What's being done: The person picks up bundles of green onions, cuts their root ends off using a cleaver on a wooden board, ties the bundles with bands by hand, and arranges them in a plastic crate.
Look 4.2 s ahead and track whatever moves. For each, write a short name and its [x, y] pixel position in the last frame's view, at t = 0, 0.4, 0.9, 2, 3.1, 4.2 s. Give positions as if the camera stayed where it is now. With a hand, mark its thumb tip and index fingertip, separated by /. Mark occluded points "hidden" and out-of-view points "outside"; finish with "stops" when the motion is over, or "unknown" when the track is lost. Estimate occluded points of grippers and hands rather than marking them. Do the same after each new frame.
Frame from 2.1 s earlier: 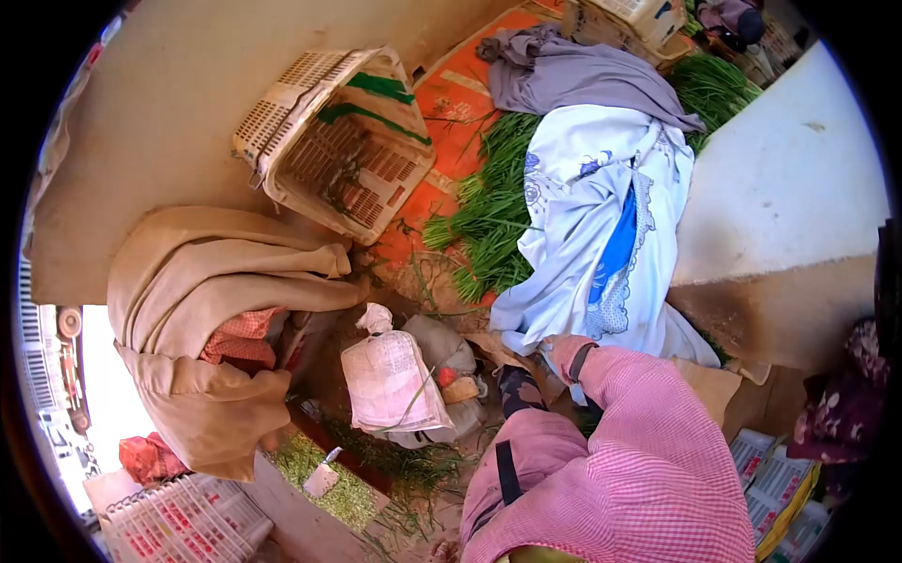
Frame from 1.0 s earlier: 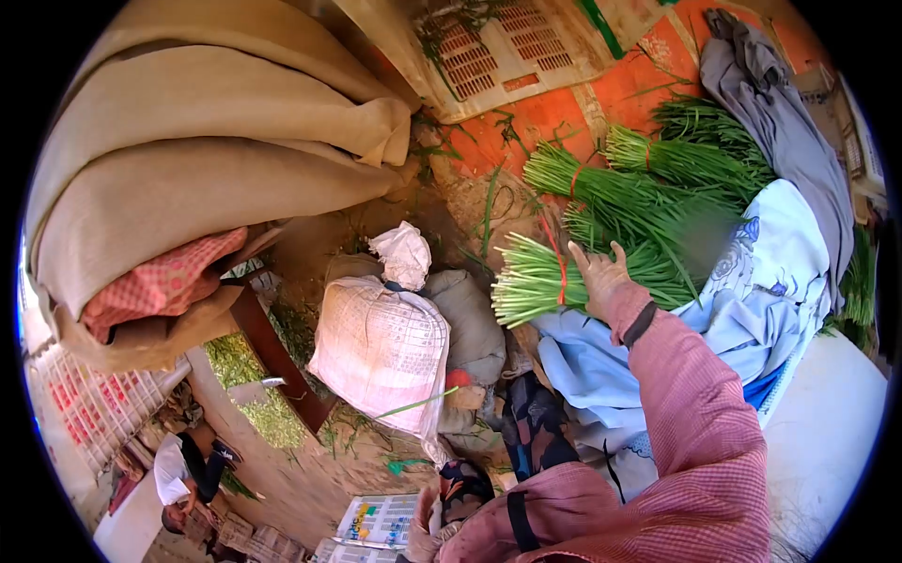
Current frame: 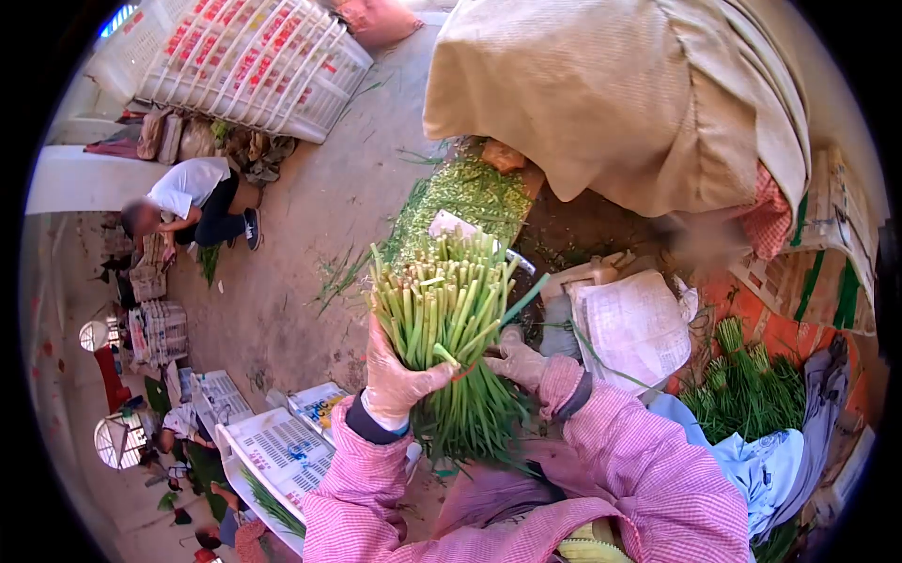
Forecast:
red-banded bundle of green onions: [454, 355] [403, 291] [410, 292] [382, 301] outside outside
steel cleaver: [468, 236] [468, 236] [454, 255] [450, 249] stops
left hand: [455, 366]/[402, 286] [427, 301]/[403, 266] [457, 293]/[431, 262] [404, 321]/[384, 291] outside/[342, 544] outside/[291, 550]
right hand: [475, 369]/[469, 348] [494, 267]/[498, 239] [480, 277]/[480, 271] [515, 296]/[539, 284] [361, 548]/[370, 504] [273, 546]/[262, 534]

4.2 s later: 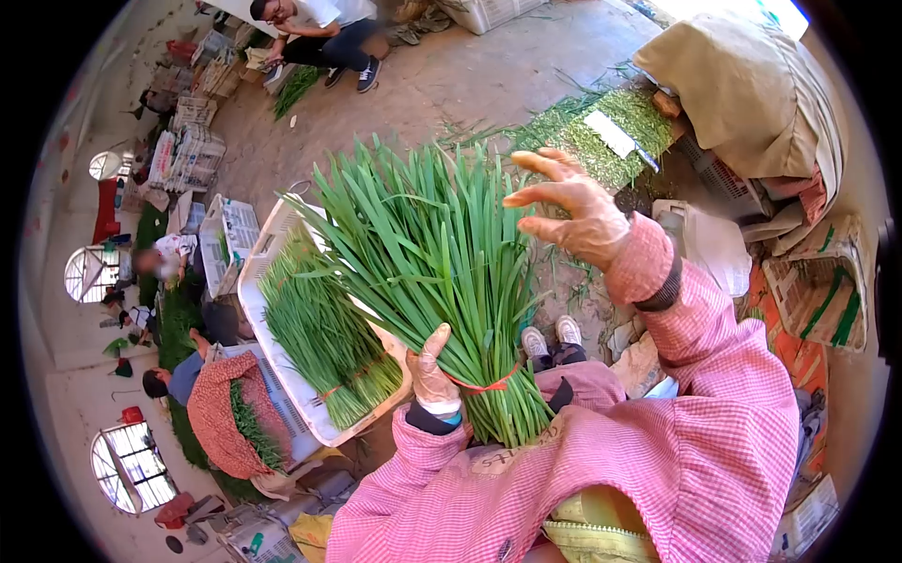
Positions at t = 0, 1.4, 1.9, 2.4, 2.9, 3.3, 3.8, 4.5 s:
red-banded bundle of green onions: [451, 296] [478, 277] [460, 289] [479, 315] [480, 303] [476, 300] [443, 311] [433, 340]
left hand: [446, 331]/[441, 303] [479, 332]/[471, 301] [445, 288]/[437, 271] [441, 324]/[470, 304] [482, 322]/[476, 304] [455, 320]/[470, 303] [416, 321]/[443, 303] [403, 332]/[430, 328]
right hand: [525, 223]/[518, 198] [477, 195]/[487, 149] [531, 331]/[534, 295] [534, 337]/[498, 358] [515, 273]/[515, 278] [544, 274]/[564, 210] [527, 207]/[526, 215] [485, 323]/[483, 313]

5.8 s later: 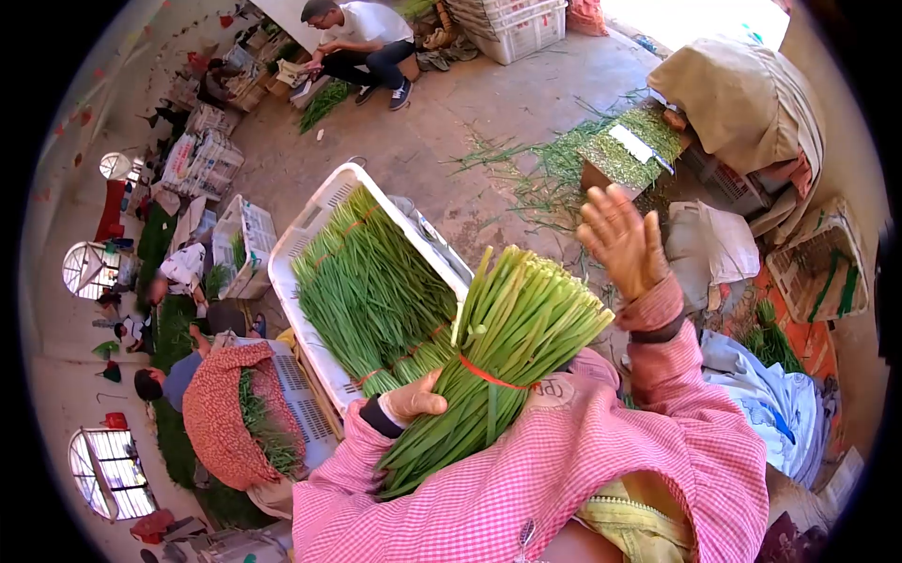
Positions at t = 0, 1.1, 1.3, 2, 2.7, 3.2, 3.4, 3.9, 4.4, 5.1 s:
red-banded bundle of green onions: [482, 380] [440, 394] [437, 398] [428, 400] [442, 404] [448, 314] [483, 259] [516, 291] [528, 280] [540, 274]
left hand: [442, 405]/[478, 367] [415, 413]/[445, 377] [417, 411]/[449, 379] [415, 406]/[440, 378] [424, 429]/[430, 379] [431, 355]/[470, 317] [432, 324]/[422, 255] [506, 284]/[516, 281] [511, 293]/[533, 284] [524, 291]/[544, 279]
right hand: [658, 213]/[610, 186] [503, 354]/[497, 315] [493, 328]/[499, 317] [477, 383]/[461, 371] [590, 199]/[602, 193] [524, 292]/[477, 325] [538, 290]/[505, 306] [537, 311]/[539, 281] [590, 266]/[596, 252] [570, 248]/[563, 229]

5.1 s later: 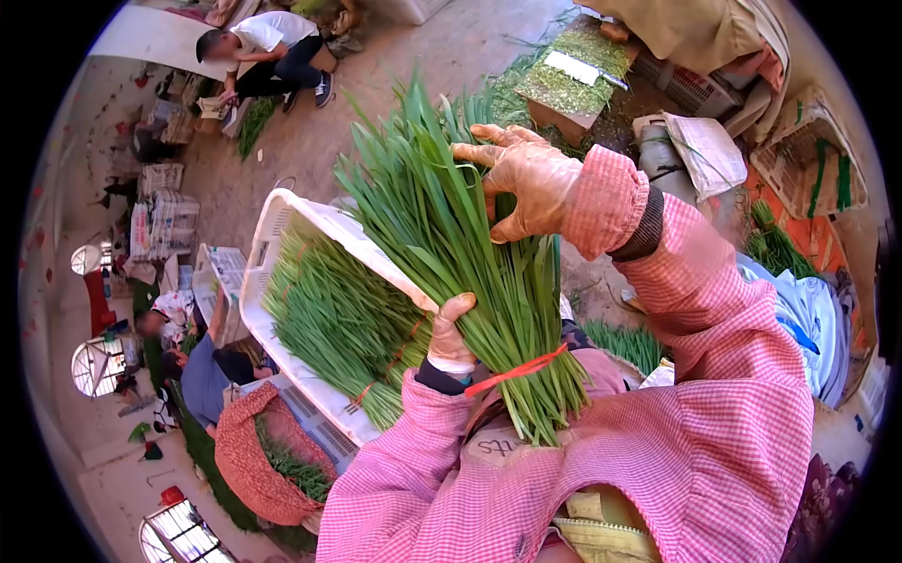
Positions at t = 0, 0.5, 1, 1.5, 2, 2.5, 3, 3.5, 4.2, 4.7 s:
red-banded bundle of green onions: [482, 267] [487, 271] [487, 273] [484, 275] [484, 279] [465, 285] [430, 296] [399, 293] stops
left hand: [466, 296]/[491, 269] [470, 297]/[495, 268] [459, 301]/[482, 273] [465, 293]/[483, 270] [462, 297]/[480, 274] [431, 300]/[450, 275] [394, 308]/[408, 281] [370, 310]/[386, 284] [389, 306]/[406, 279] [388, 315]/[402, 277]
right hand: [503, 235]/[490, 212] [501, 236]/[490, 208] [595, 131]/[601, 103] [579, 207]/[583, 206] [601, 221]/[597, 214] [532, 376]/[544, 376] [578, 402]/[587, 399] [504, 371]/[516, 365] [576, 343]/[570, 323] [476, 326]/[480, 306]

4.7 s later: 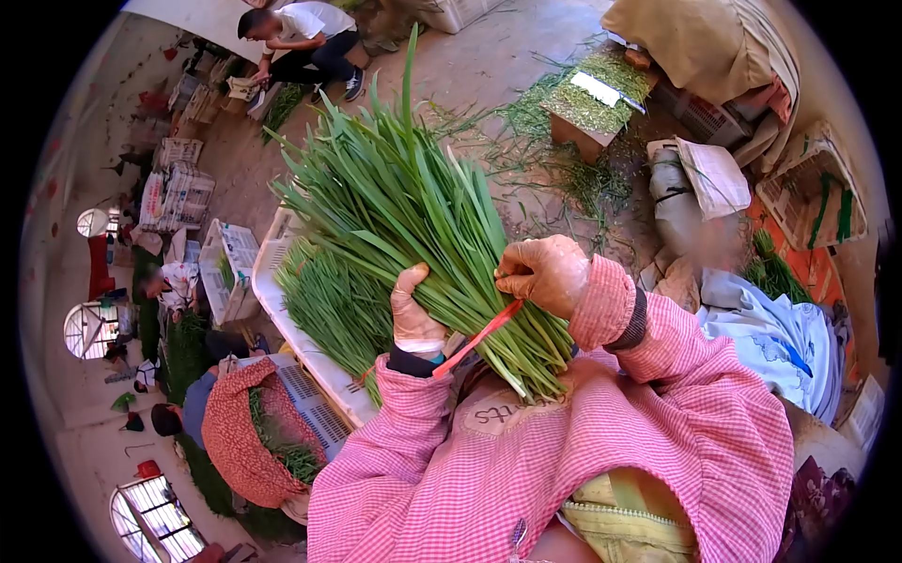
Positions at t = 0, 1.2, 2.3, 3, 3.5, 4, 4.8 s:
red-banded bundle of green onions: [440, 253] [464, 223] [518, 231] [525, 207] [490, 217] [531, 213] [634, 195]
left hand: [424, 270]/[439, 240] [458, 239]/[449, 216] [502, 228]/[513, 218] [457, 207]/[481, 200] [448, 346]/[452, 331] [475, 319]/[467, 307] [553, 231]/[559, 232]
right hand: [505, 287]/[508, 271] [497, 293]/[497, 241] [545, 225]/[540, 217] [553, 246]/[521, 251] [507, 240]/[493, 253] [548, 250]/[532, 247] [664, 238]/[624, 235]

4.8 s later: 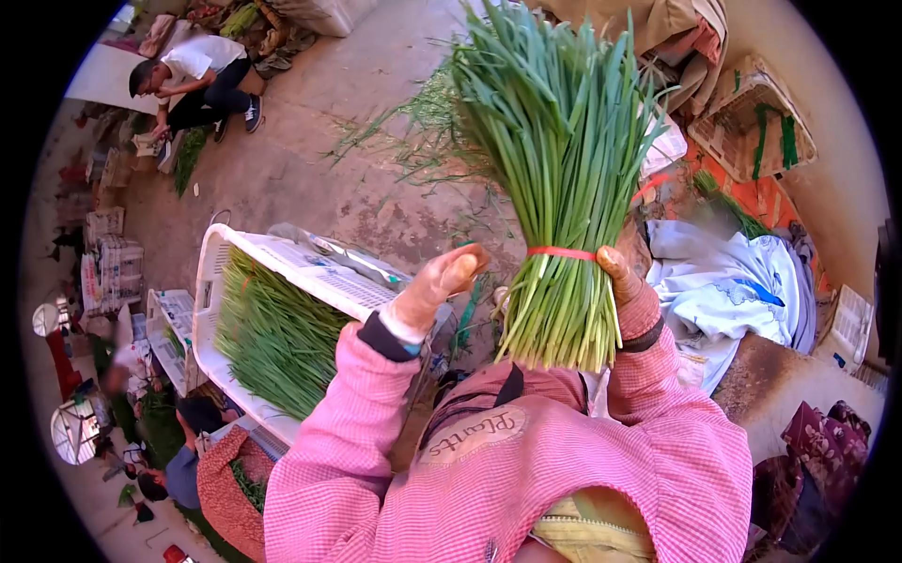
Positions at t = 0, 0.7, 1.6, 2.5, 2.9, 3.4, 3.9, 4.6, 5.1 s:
red-banded bundle of green onions: [564, 197] [446, 258] [458, 270] [284, 375] [320, 375] [317, 389] [305, 391] hidden hidden
left hand: [473, 261]/[482, 250] [428, 246]/[445, 230] [432, 294]/[461, 268] [195, 366]/[219, 356] [306, 366]/[306, 352] [308, 370]/[312, 368] [305, 357]/[304, 353] [457, 262]/[417, 238] [558, 145]/[527, 121]
right hand: [608, 247]/[559, 243] [546, 291]/[549, 281] [500, 339]/[495, 294] [310, 404]/[318, 365] [347, 399]/[362, 363] [351, 428]/[367, 396] [331, 421]/[322, 390] [575, 276]/[568, 264] [674, 208]/[672, 202]

